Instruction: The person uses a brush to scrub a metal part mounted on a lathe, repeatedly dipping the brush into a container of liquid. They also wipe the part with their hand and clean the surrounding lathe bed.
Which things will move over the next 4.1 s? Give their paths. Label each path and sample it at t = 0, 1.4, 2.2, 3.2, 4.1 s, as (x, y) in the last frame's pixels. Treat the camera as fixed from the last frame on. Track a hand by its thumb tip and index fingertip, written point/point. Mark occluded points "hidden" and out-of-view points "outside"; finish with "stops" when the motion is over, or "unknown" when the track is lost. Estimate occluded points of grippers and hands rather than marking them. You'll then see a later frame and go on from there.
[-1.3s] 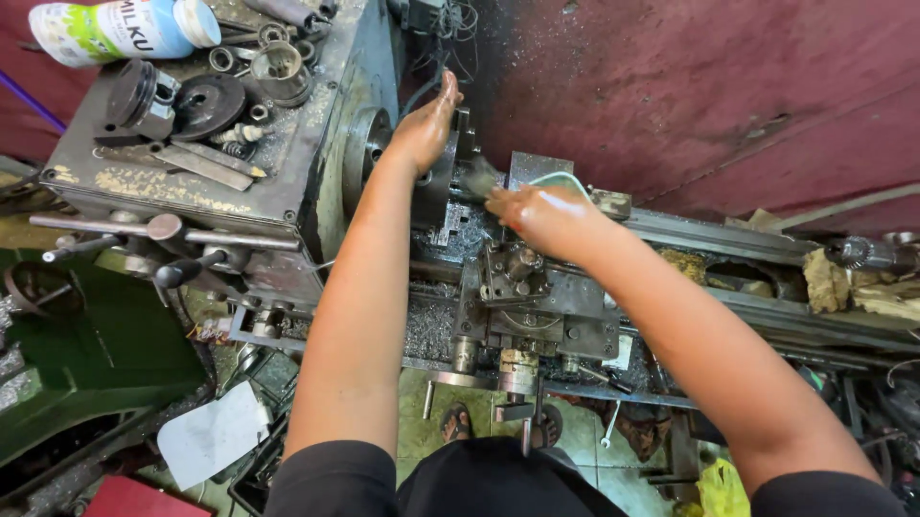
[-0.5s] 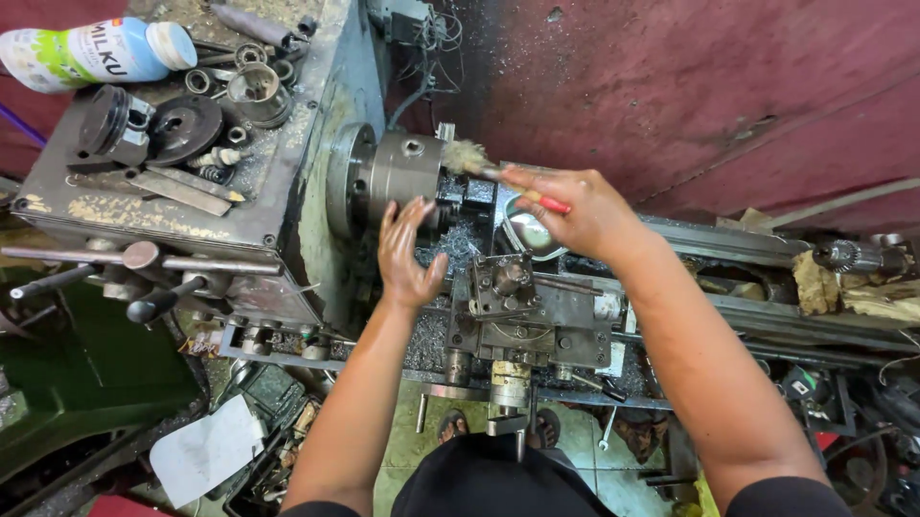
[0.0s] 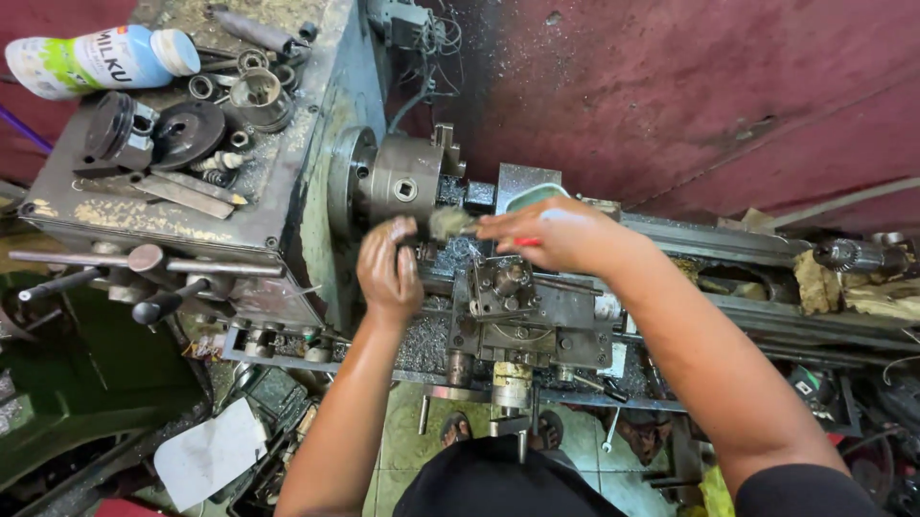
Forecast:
red-tipped paintbrush: (482, 230) (486, 189) (519, 188) (449, 234) (486, 145)
left hand: (405, 253)/(415, 230) (446, 99)/(443, 122) (440, 137)/(433, 145) (434, 254)/(427, 258) (432, 247)/(426, 254)
right hand: (494, 249)/(476, 242) (509, 220)/(482, 193) (521, 213)/(518, 202) (497, 266)/(454, 251) (492, 177)/(483, 157)

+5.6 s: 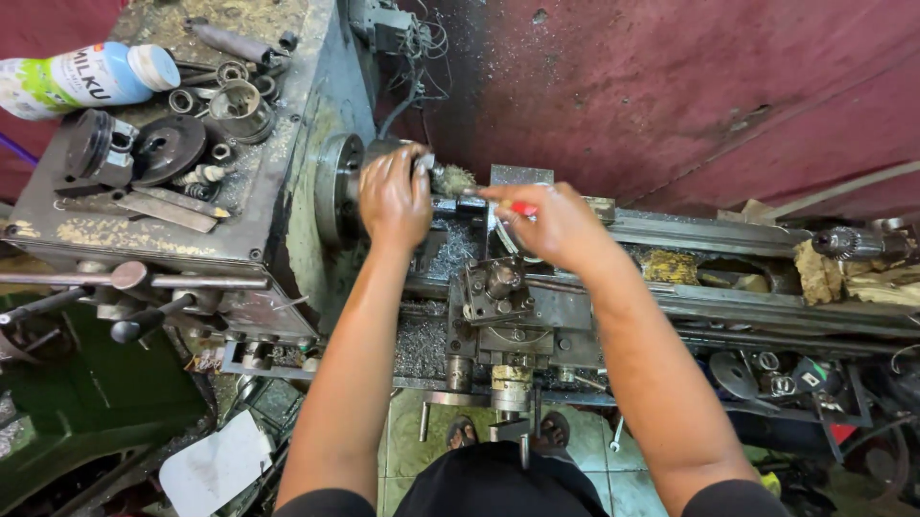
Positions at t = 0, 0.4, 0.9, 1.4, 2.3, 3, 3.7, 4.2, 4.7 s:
red-tipped paintbrush: (482, 192) (446, 182) (401, 236) (430, 140) (476, 141) (458, 175) (481, 160) (421, 192) (412, 232)
left hand: (420, 168)/(421, 152) (416, 245)/(418, 224) (419, 272)/(411, 251) (421, 270)/(422, 255) (419, 100)/(424, 135) (431, 111)/(432, 132) (433, 201)/(424, 175) (428, 252)/(420, 232) (427, 247)/(352, 211)
right hand: (494, 209)/(487, 203) (462, 212)/(448, 203) (427, 260)/(415, 257) (438, 160)/(428, 145) (477, 146)/(474, 139) (453, 183)/(447, 171) (477, 170)/(469, 151) (432, 211)/(412, 193) (444, 237)/(410, 233)

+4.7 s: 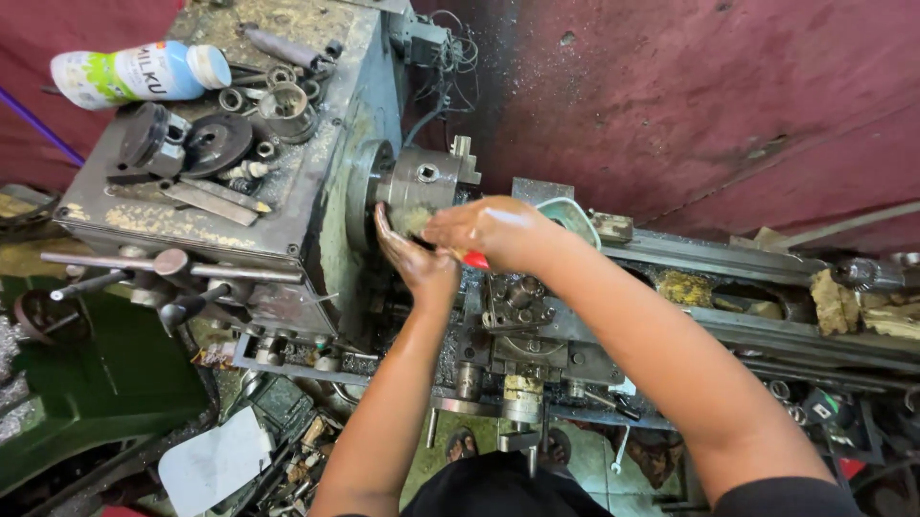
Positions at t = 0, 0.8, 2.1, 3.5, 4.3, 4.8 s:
red-tipped paintbrush: (438, 237) (448, 220) (526, 152) (452, 166) (456, 139) (530, 103)
left hand: (453, 252)/(381, 214) (437, 266)/(393, 239) (460, 140)/(454, 146) (449, 263)/(442, 271) (460, 275)/(458, 265) (454, 181)/(458, 157)
right hand: (470, 244)/(437, 239) (447, 237)/(432, 215) (518, 149)/(514, 144) (445, 182)/(440, 175) (450, 151)/(448, 147) (527, 84)/(521, 92)

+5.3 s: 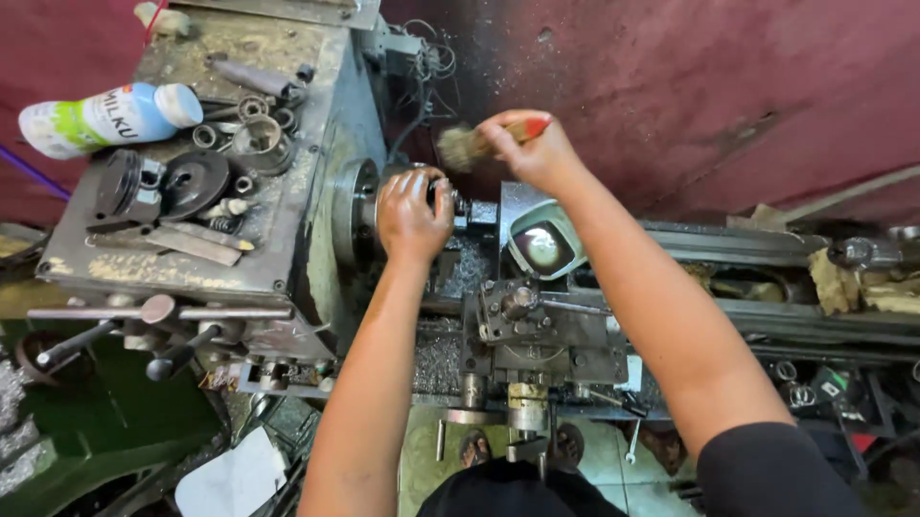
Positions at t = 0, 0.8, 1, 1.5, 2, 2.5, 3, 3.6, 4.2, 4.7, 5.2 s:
red-tipped paintbrush: (492, 138) (454, 166) (430, 202) (465, 186) (488, 199) (475, 161) (434, 159) (463, 161) (478, 139) (454, 152) (475, 156)
left hand: (444, 183)/(441, 177) (438, 281)/(440, 276) (440, 284)/(440, 278) (441, 282)/(438, 283) (443, 284)/(438, 287) (443, 283)/(438, 286) (439, 283)/(434, 286) (438, 253)/(424, 257) (441, 282)/(419, 273) (455, 191)/(441, 171) (449, 214)/(439, 200)
right hand: (484, 129)/(478, 129) (447, 176)/(447, 172) (428, 221)/(428, 216) (459, 204)/(460, 197) (482, 209)/(477, 202) (467, 163)/(465, 156) (425, 172)/(426, 159) (456, 164)/(457, 161) (475, 130)/(473, 135) (450, 155)/(448, 153) (473, 148)/(476, 154)

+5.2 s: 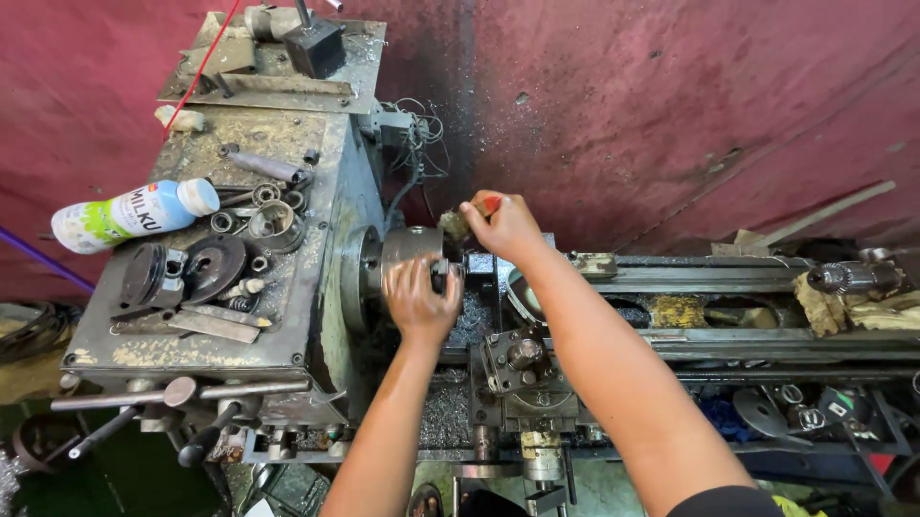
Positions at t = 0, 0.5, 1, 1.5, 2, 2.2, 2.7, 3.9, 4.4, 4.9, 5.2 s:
red-tipped paintbrush: (469, 215) (452, 227) (418, 228) (462, 192) (478, 191) (472, 200) (466, 215) (475, 219) (471, 213) (474, 205) (444, 220)
left hand: (449, 271)/(439, 260) (446, 344)/(443, 337) (439, 364)/(442, 339) (446, 284)/(423, 251) (450, 246)/(441, 217) (450, 244)/(442, 221) (448, 250)/(443, 222) (444, 294)/(442, 269) stops
right hand: (466, 208)/(469, 213) (444, 228)/(447, 228) (405, 244)/(410, 236) (455, 181)/(460, 184) (476, 177)/(481, 187) (466, 189)/(471, 198) (461, 204)/(469, 214) (470, 211)/(469, 221) (457, 205)/(465, 209) (470, 206)/(465, 204) (443, 229)/(436, 221)

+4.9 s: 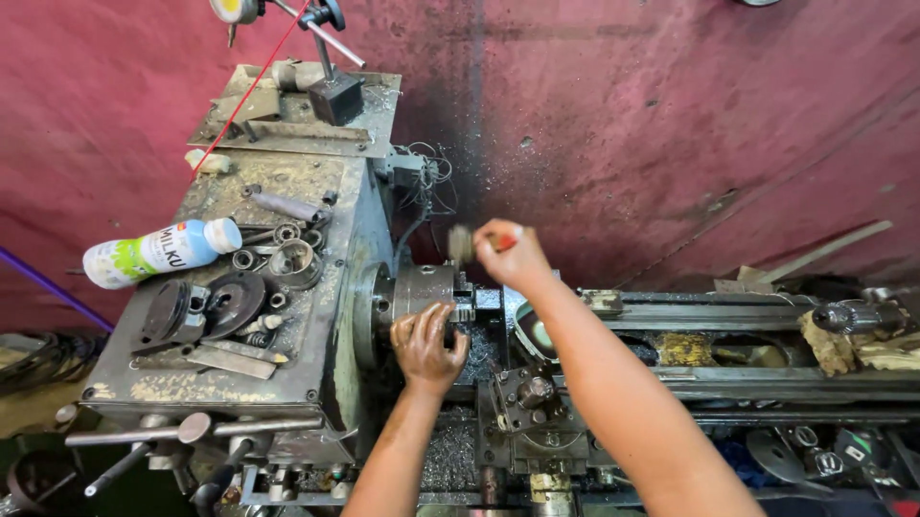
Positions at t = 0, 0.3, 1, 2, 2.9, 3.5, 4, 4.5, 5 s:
red-tipped paintbrush: (482, 243) (454, 257) (471, 235) (509, 225) (485, 277) (457, 303) (450, 290) (469, 288) (475, 305)
left hand: (453, 333)/(452, 305) (459, 331)/(453, 306) (454, 377)/(442, 369) (440, 245)/(448, 252) (456, 298)/(449, 254) (459, 362)/(451, 333) (437, 366)/(437, 357) (416, 240)/(429, 235) (446, 221)/(450, 250)
right hand: (478, 244)/(473, 242) (452, 266)/(445, 258) (465, 237)/(466, 230) (508, 202)/(520, 221) (476, 281)/(474, 266) (468, 329)/(454, 307) (455, 317)/(443, 292) (469, 304)/(467, 291) (498, 320)/(483, 325)

